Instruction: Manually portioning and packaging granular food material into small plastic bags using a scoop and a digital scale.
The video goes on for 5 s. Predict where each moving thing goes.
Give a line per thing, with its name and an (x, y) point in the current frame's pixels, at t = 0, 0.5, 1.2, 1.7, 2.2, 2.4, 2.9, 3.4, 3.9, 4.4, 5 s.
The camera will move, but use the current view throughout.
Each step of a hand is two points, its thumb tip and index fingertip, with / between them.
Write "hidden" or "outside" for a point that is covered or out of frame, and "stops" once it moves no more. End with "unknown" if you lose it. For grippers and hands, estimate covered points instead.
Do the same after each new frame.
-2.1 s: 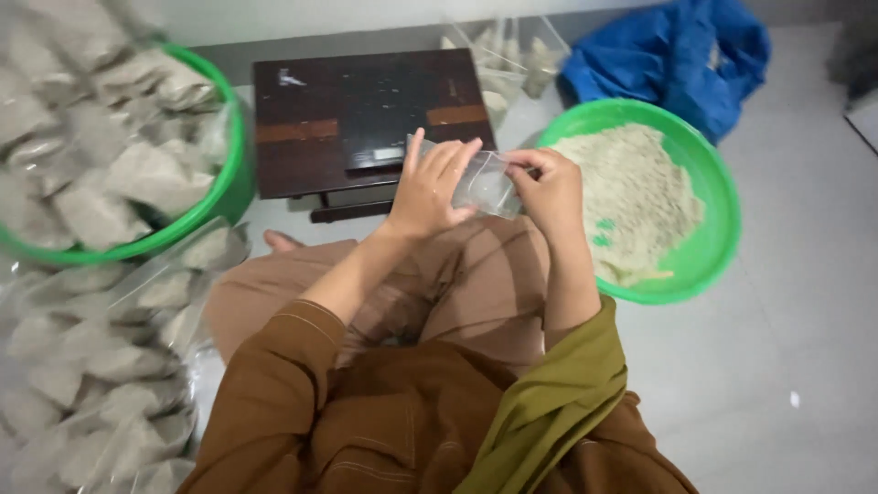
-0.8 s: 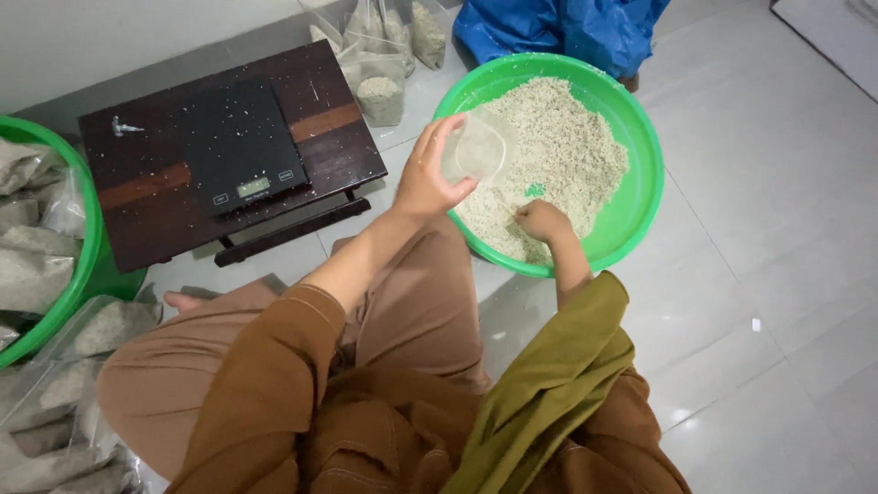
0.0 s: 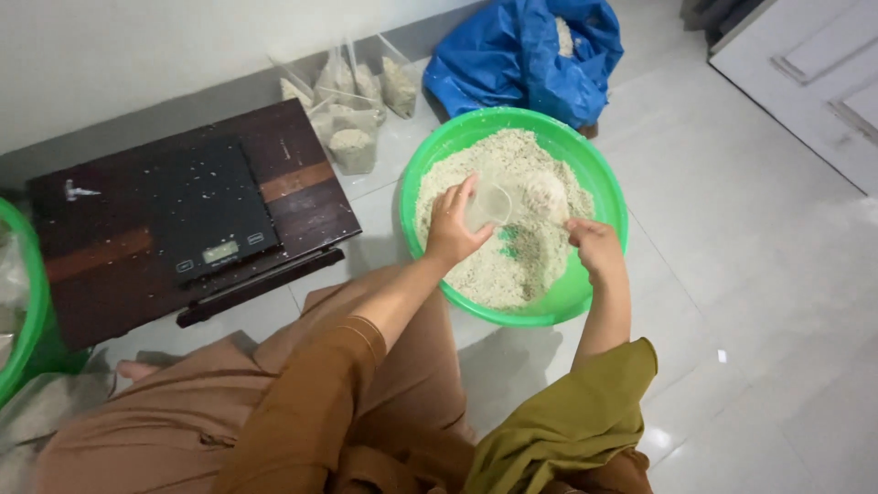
pale plastic scoop: (546, 198) (537, 194) (531, 188) (553, 189) (493, 259) (499, 260) (533, 215) (538, 192) (519, 203) (507, 280) (523, 268)
right hand: (570, 225)/(567, 223) (566, 223)/(562, 219) (558, 224)/(559, 215) (577, 228)/(575, 212) (502, 260)/(503, 265) (512, 259)/(510, 272) (563, 242)/(558, 254) (565, 234)/(562, 224) (548, 247)/(547, 232) (536, 286)/(526, 280) (566, 285)/(556, 278)

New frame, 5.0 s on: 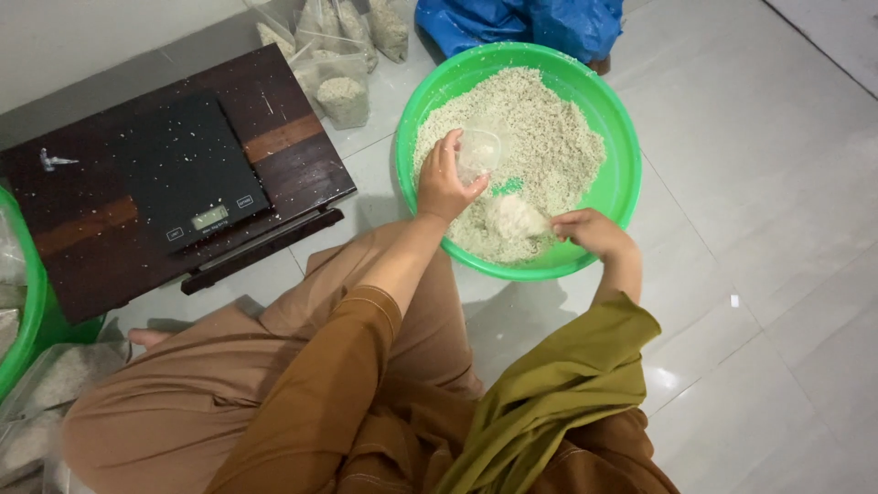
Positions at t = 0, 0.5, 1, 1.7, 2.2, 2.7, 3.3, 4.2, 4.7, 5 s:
pale plastic scoop: (516, 217) (531, 140) (515, 141) (509, 145) (503, 147) (507, 156) (503, 193) (522, 163) (512, 139) (502, 147)
right hand: (561, 231)/(551, 224) (563, 180)/(559, 172) (539, 195)/(540, 174) (544, 192)/(542, 163) (529, 191)/(530, 165) (541, 194)/(535, 172) (523, 217)/(525, 203) (550, 198)/(542, 201) (554, 179)/(549, 164) (551, 181)/(545, 168)

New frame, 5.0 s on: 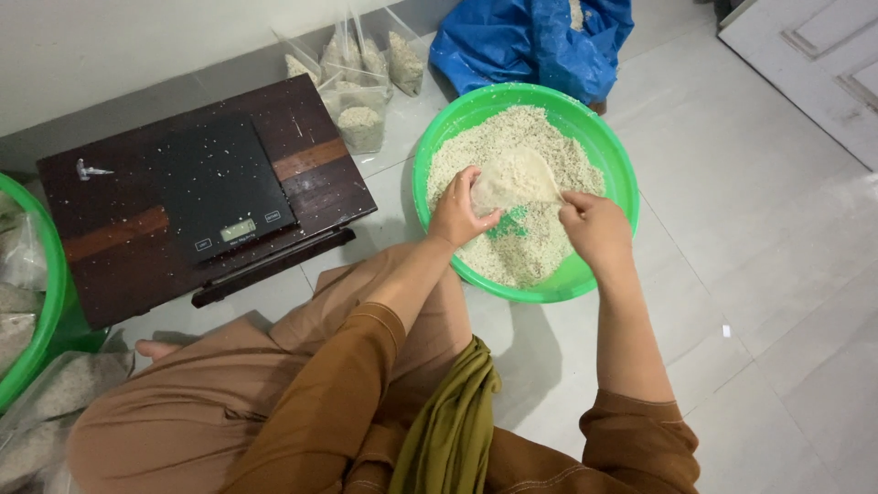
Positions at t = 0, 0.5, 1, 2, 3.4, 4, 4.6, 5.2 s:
small clear zip bag: (487, 193) (492, 191) (487, 185) (495, 190) (199, 151) (220, 171) (220, 171) (207, 156)
pale plastic scoop: (525, 177) (527, 236) (517, 249) stops
left hand: (501, 215)/(477, 171) (504, 215)/(479, 171) (503, 219)/(471, 159) (514, 226)/(478, 167) (164, 162)/(147, 127) (166, 327)/(131, 298) (179, 319)/(149, 291) (281, 183)/(153, 150)
right hand: (568, 212)/(563, 199) (549, 237)/(555, 211) (499, 190)/(505, 192) (510, 183)/(518, 185) (267, 158)/(252, 77) (363, 251)/(352, 227) (371, 248)/(359, 220) (272, 168)/(261, 125)

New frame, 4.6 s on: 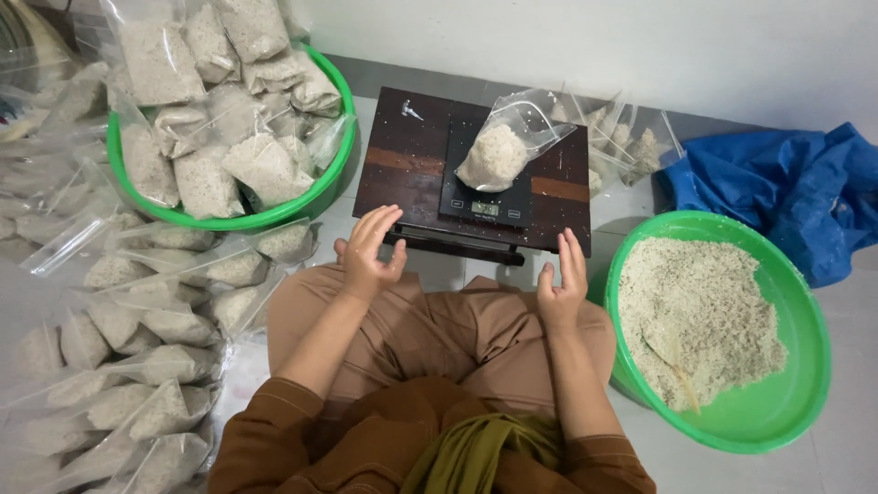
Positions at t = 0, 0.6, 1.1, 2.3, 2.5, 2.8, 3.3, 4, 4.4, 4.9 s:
small clear zip bag: (499, 151) (489, 140) (578, 173) (657, 258) (659, 263) (659, 273) (662, 272) (655, 270) (656, 270) (658, 276)
pale plastic scoop: (665, 350) (665, 350) hidden (669, 312) (651, 314) (677, 309) (759, 265) (716, 255) (765, 274) (650, 352)
left hand: (403, 240)/(402, 211) (510, 182)/(457, 122) (586, 194)/(564, 149) (661, 284)/(641, 238) (661, 288)/(647, 240) (656, 298)/(652, 249) (652, 298)/(647, 251) (649, 295)/(644, 249) (652, 295)/(643, 247) (659, 302)/(646, 252)
right hand: (550, 263)/(559, 235) (522, 167)/(537, 134) (656, 274)/(662, 252) (696, 332)/(696, 329) (674, 335)/(676, 332) (695, 338)/(697, 338) (779, 310)/(790, 314) (743, 300)/(748, 297) (780, 325)/(795, 323) (679, 352)/(678, 342)

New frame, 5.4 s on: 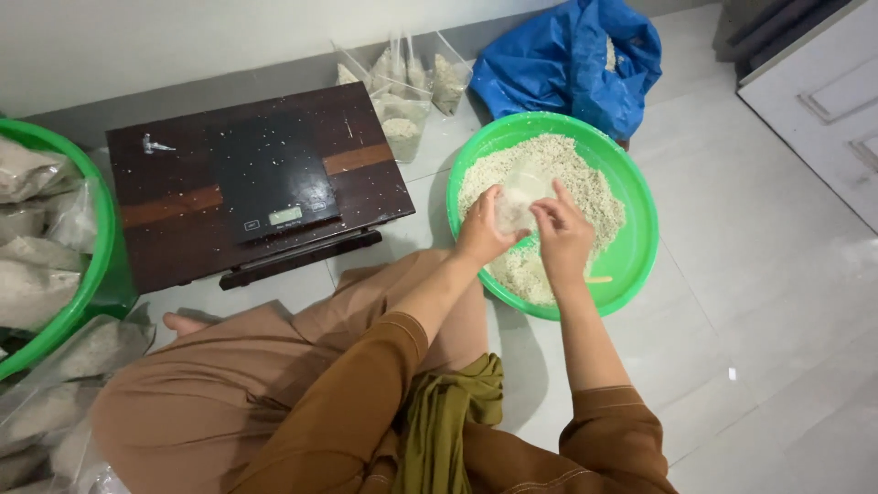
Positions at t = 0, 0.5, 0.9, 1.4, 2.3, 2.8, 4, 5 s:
small clear zip bag: (519, 203) (506, 191) (320, 123) (286, 136) (288, 133) (288, 133) (282, 207) (249, 368)
left hand: (531, 233)/(501, 185) (476, 198)/(477, 170) (284, 114)/(286, 107) (250, 143)/(246, 128) (172, 302)/(157, 282) (195, 291)/(182, 270) (256, 173)/(251, 166) (217, 364)/(209, 353)
right hand: (535, 208)/(537, 204) (526, 174)/(526, 175) (355, 100)/(355, 94) (308, 135)/(325, 62) (403, 234)/(408, 205) (388, 231)/(387, 206) (299, 169)/(305, 154) (262, 307)/(273, 299)

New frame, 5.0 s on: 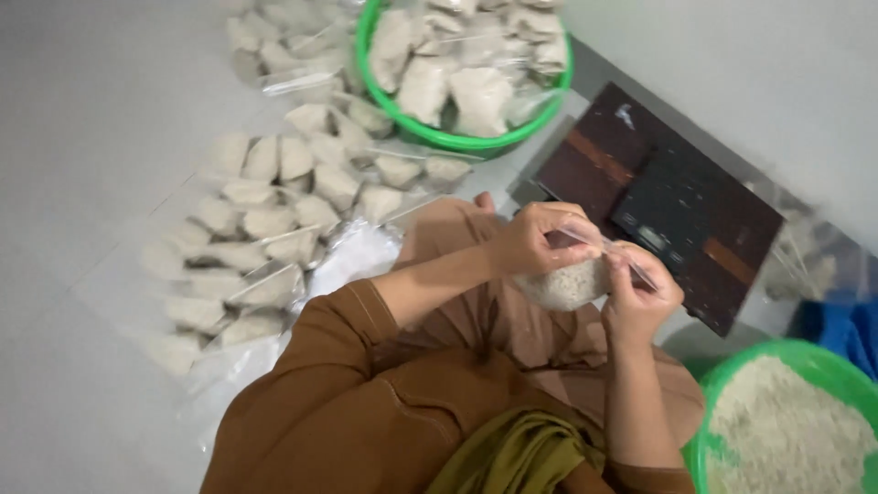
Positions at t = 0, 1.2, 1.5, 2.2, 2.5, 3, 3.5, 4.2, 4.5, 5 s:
small clear zip bag: (569, 274) (265, 294) (202, 280) (87, 153) (144, 226) (137, 226) (128, 216) (128, 216) (128, 216) hidden
small clear zip bag: hidden hidden hidden hidden hidden hidden hidden (323, 262) (322, 260) (387, 205)
pack of empty plastic bags: (357, 258) (357, 258) (357, 258) (357, 258) (357, 258) (357, 258) (357, 258) (318, 299) (312, 306) (298, 305)
left hand: (592, 255)/(601, 246) (236, 292)/(234, 296) (147, 279)/(157, 270) (31, 144)/(39, 141) (121, 230)/(126, 233) (136, 230)/(121, 212) (318, 334)/(319, 329) (321, 281)/(321, 280) (310, 265)/(316, 263) (299, 235)/(300, 180)
right hand: (611, 256)/(616, 259) (299, 264)/(293, 262) (241, 244)/(222, 238) (135, 138)/(121, 126) (182, 207)/(162, 205) (207, 208)/(189, 200) (318, 222)/(300, 228) (332, 236)/(309, 237) (331, 254)/(301, 233) (448, 181)/(448, 168)

